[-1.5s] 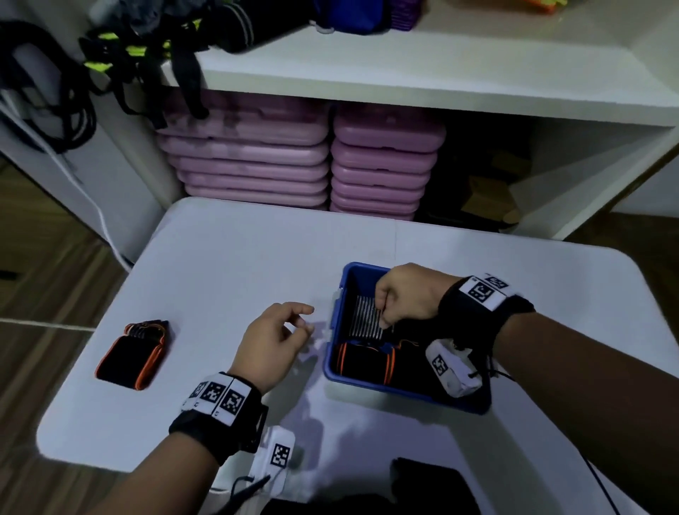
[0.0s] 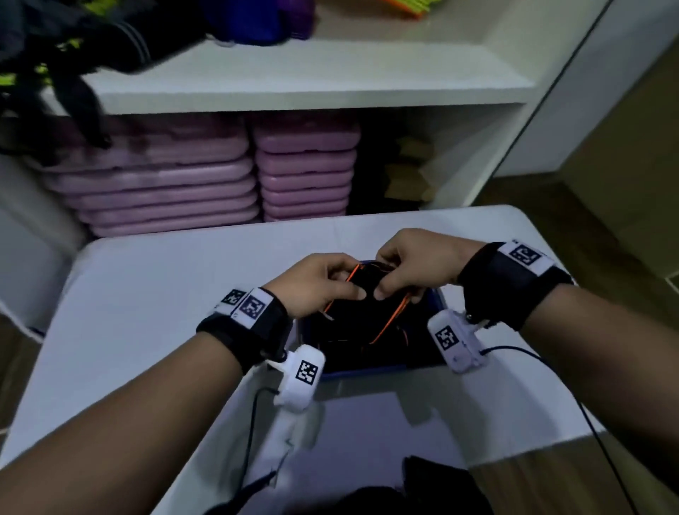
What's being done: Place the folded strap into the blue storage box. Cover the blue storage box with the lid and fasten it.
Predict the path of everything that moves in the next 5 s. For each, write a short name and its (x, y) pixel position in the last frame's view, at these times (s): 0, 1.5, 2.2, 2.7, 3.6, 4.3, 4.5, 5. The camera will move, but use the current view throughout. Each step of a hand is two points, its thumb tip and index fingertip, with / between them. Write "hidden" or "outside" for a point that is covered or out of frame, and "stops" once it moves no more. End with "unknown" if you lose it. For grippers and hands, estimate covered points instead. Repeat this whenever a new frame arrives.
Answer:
folded black strap with orange edges: (366, 305) (401, 359) stops
blue storage box: (373, 329) (384, 318) (364, 332) (370, 357) stops
left hand: (362, 296)/(365, 280) (347, 313)/(349, 301) (289, 375)/(289, 365) (271, 352)/(273, 344) outside unknown
right hand: (377, 296)/(387, 287) (446, 331)/(467, 331) (436, 352)/(453, 358) (436, 327)/(448, 334) outside unknown

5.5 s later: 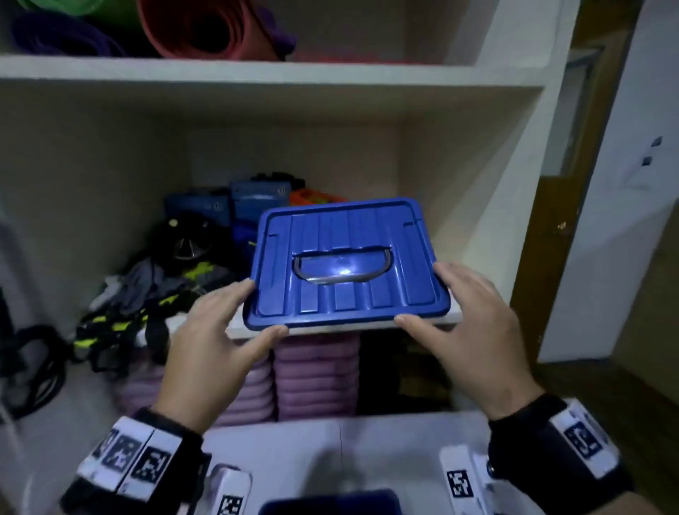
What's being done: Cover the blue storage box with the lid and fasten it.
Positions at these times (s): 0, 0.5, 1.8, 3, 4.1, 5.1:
blue storage box: (331, 505) (331, 505) (331, 505) (331, 505) (331, 505) outside
blue lid with handle: (344, 263) outside outside outside outside outside
left hand: (283, 336)/(258, 286) outside outside outside outside outside
right hand: (400, 324)/(431, 267) outside outside outside outside outside

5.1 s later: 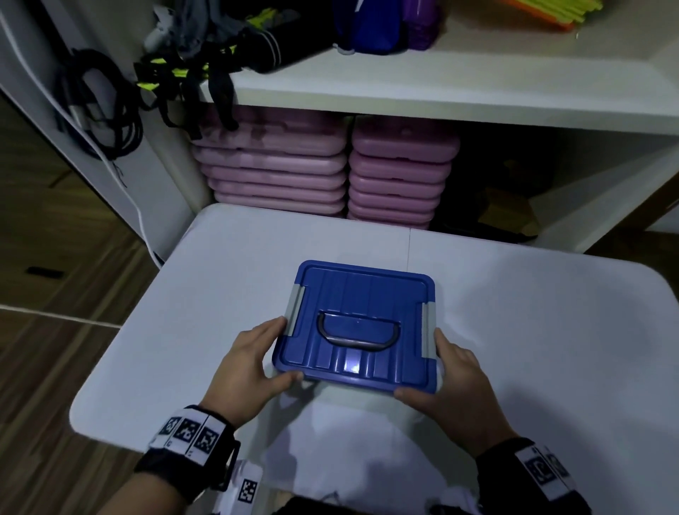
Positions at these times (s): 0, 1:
blue storage box: (359, 348) (238, 251)
blue lid with handle: (360, 326) (223, 215)
left hand: (297, 374)/(282, 316) (179, 249)/(171, 216)
right hand: (396, 395)/(428, 331) (237, 252)/(267, 235)

